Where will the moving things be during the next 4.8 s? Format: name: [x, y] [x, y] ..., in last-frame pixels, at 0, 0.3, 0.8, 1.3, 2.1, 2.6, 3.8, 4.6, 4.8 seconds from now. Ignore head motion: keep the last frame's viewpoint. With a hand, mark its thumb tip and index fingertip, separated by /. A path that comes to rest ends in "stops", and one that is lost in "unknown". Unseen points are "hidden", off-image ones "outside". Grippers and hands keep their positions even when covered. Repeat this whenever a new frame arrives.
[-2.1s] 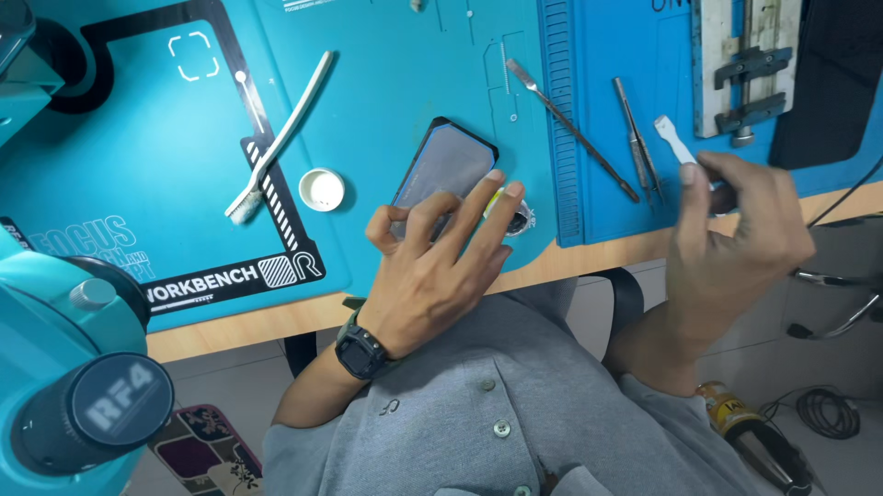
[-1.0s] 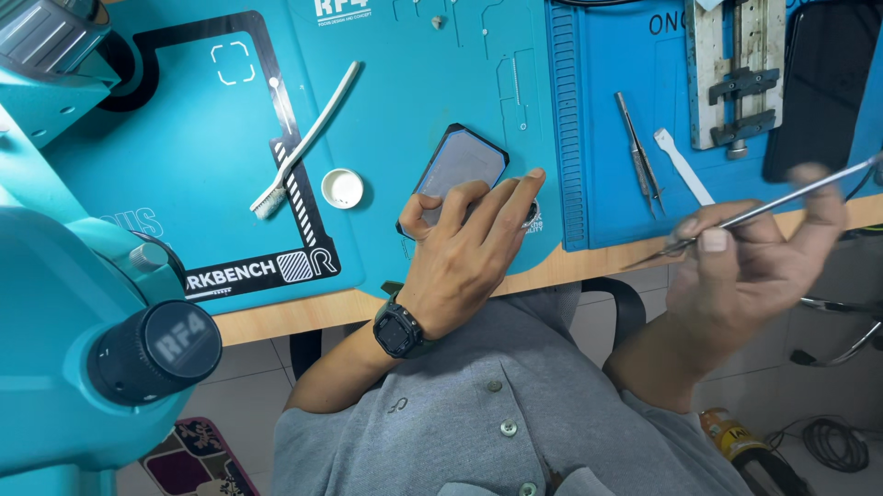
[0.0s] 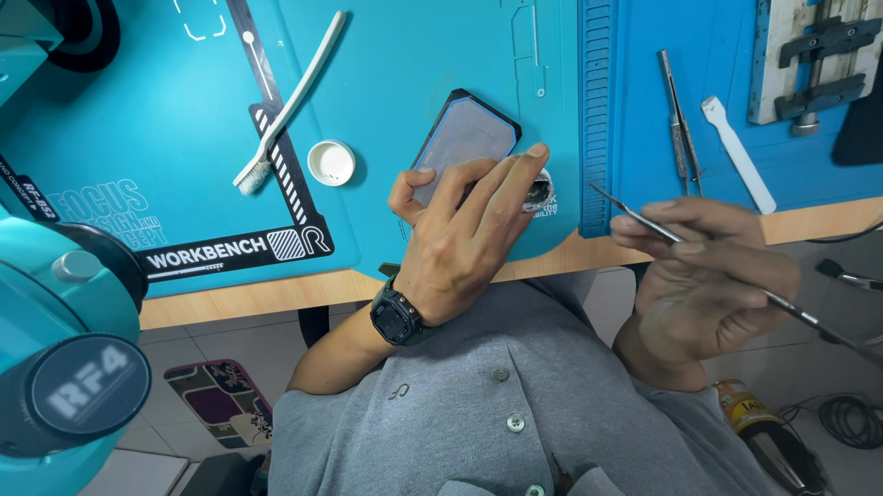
long metal spatula: [738, 280] [700, 285] [669, 268] [669, 253] [660, 265] [678, 264] [680, 276] [697, 274] [678, 262]
right hand: [757, 297]/[693, 239] [597, 238]/[622, 244] [567, 229]/[598, 227] [562, 220]/[592, 220] [565, 218]/[583, 225] [571, 225]/[598, 232] [582, 231]/[591, 240] [603, 220]/[684, 210] [572, 218]/[600, 222]

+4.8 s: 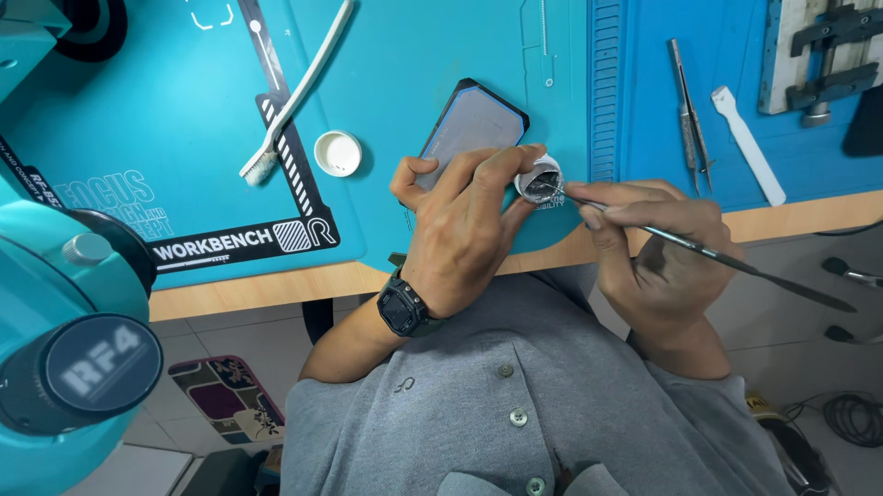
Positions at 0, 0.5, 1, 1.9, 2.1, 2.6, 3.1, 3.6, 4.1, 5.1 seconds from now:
long metal spatula: [694, 247] [689, 210] [703, 179] [709, 165] [701, 161] [702, 167] [719, 218] [709, 164] [715, 188] [721, 151]
left hand: [537, 182]/[534, 152] [533, 184]/[532, 154] [536, 185]/[533, 153] [528, 189]/[531, 156] [532, 188]/[532, 153] [535, 186]/[531, 155] [535, 182]/[530, 154] [535, 185]/[533, 156] [532, 183]/[532, 154] [532, 178]/[530, 122]
right hand: [583, 206]/[612, 210] [578, 186]/[609, 194] [592, 176]/[625, 178] [609, 170]/[640, 171] [612, 164]/[641, 166] [615, 165]/[648, 168] [600, 201]/[635, 209] [604, 175]/[636, 169] [600, 183]/[633, 186] [670, 152]/[697, 144]

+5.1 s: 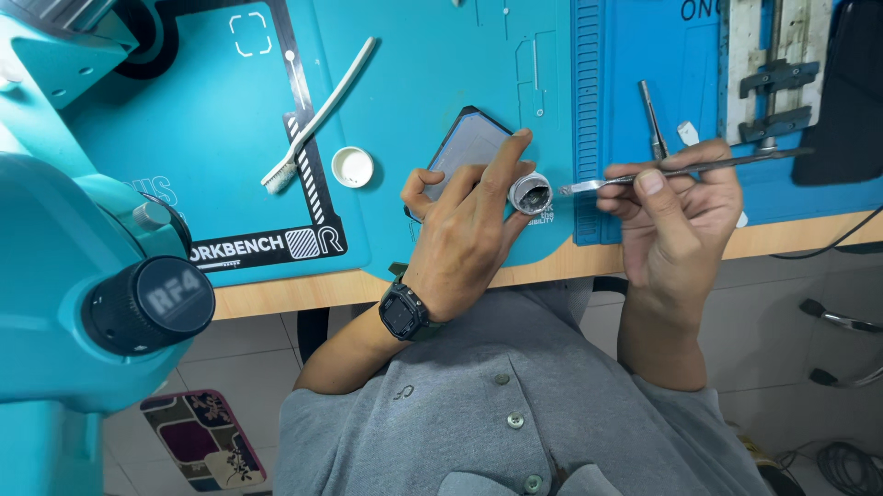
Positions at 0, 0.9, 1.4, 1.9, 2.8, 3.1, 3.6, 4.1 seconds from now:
long metal spatula: [687, 169] [830, 245] [849, 246] [776, 272] [541, 310] [532, 316] stops
right hand: [645, 169]/[667, 164] [842, 253]/[848, 239] [857, 257]/[868, 247] [794, 292]/[791, 268] [537, 327]/[529, 311] [526, 326]/[516, 307] [530, 329]/[519, 307] [536, 335]/[525, 313]

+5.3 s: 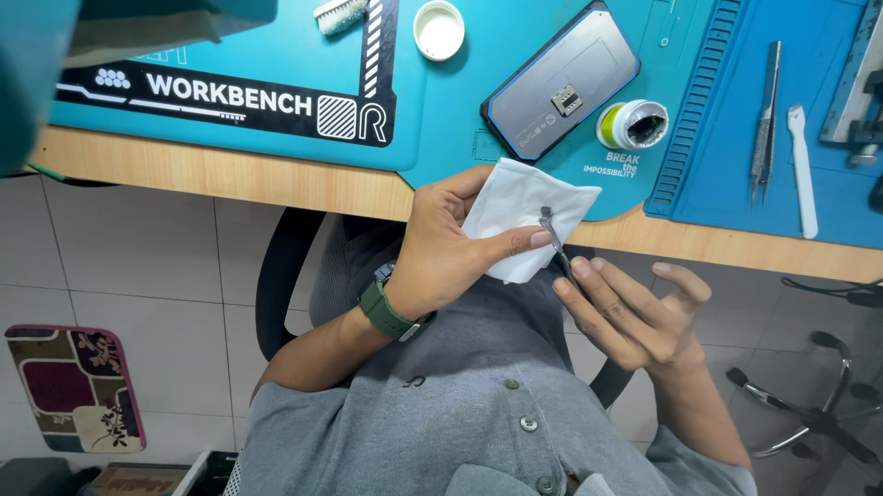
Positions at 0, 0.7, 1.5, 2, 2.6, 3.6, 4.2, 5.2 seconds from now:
long metal spatula: [571, 277] [779, 348] [696, 278] [706, 284] [719, 291] [712, 294] [684, 308] hidden
white wipe cloth: [527, 218] [595, 208] [603, 212] [614, 240] [588, 218] [608, 238] [599, 244] [590, 240]
left hand: [550, 235]/[535, 186] [582, 198]/[589, 149] [603, 173]/[633, 137] [602, 204]/[629, 184] [603, 229]/[615, 162] [599, 222]/[612, 179] [600, 231]/[597, 202] [585, 210]/[572, 197]
right hand: [573, 284]/[548, 289] [828, 431]/[766, 342] [665, 214]/[620, 181] [679, 197]/[687, 181] [637, 251]/[621, 208] [645, 239]/[675, 197] [631, 239]/[653, 213] [659, 240]/[618, 218]

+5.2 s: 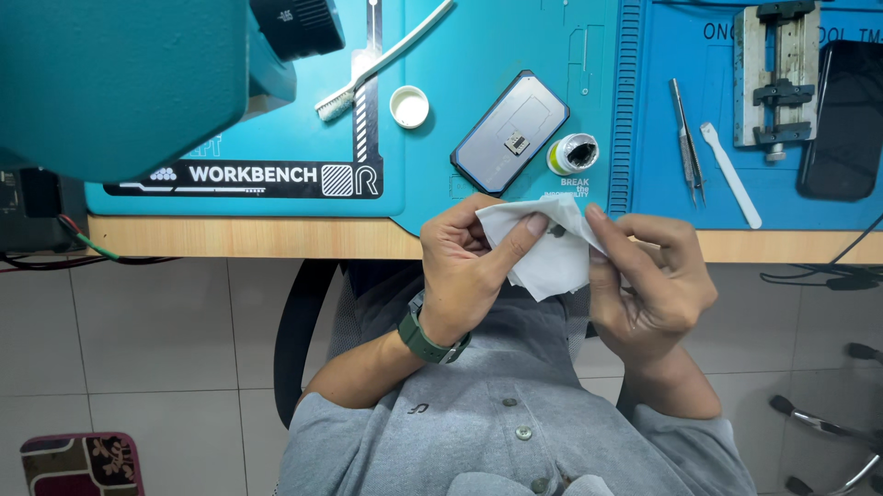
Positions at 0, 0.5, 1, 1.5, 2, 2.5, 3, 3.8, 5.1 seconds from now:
white wipe cloth: [545, 245] [543, 243] [563, 248] [545, 242] [566, 251] [559, 246] [559, 247] [551, 244] [542, 252]
left hand: [537, 223]/[527, 216] [534, 214]/[524, 214] [558, 244]/[540, 197] [535, 213]/[538, 194] [533, 223]/[536, 207] [543, 239]/[539, 207] [535, 229]/[534, 208] [557, 256]/[548, 203] [548, 247]/[549, 215]
right hand: [596, 235]/[559, 222] [572, 241]/[566, 209] [583, 228]/[585, 214] [578, 252]/[546, 225] [607, 239]/[596, 205] [589, 241]/[586, 210] [578, 246]/[576, 224] [595, 227]/[595, 212] [587, 241]/[576, 226]

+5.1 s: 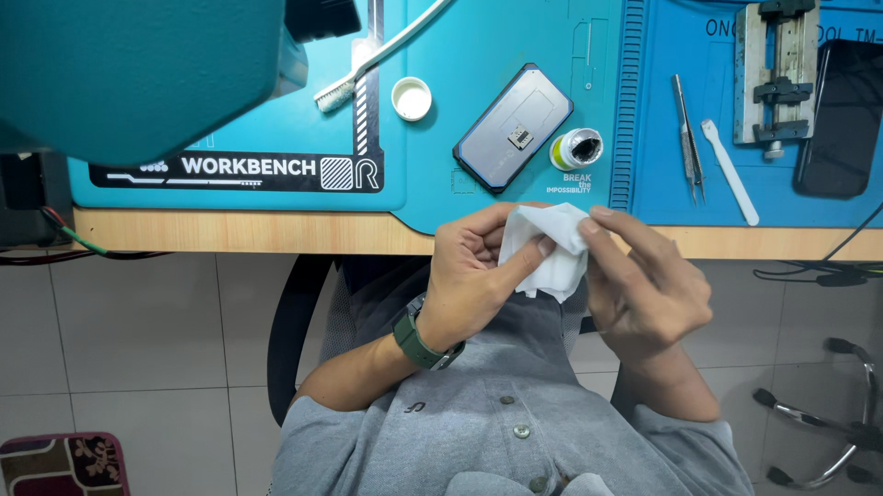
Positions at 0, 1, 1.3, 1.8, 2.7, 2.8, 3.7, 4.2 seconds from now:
long metal spatula: hidden hidden hidden [668, 268] [668, 273] [658, 268] [634, 286] [620, 297]
white wipe cloth: [549, 248] [550, 260] [560, 262] [568, 234] [567, 244] [569, 245] [564, 248] [524, 241]
left hand: [555, 243]/[556, 211] [552, 242]/[560, 214] [553, 253]/[551, 188] [557, 255]/[545, 213] [547, 249]/[542, 250] [547, 252]/[551, 237] [546, 254]/[550, 212] [528, 228]/[528, 202]
right hand: [595, 237]/[584, 222] [612, 230]/[591, 223] [594, 251]/[595, 203] [595, 236]/[611, 218] [604, 236]/[608, 207] [589, 241]/[594, 205] [581, 249]/[590, 224] [573, 256]/[544, 247]

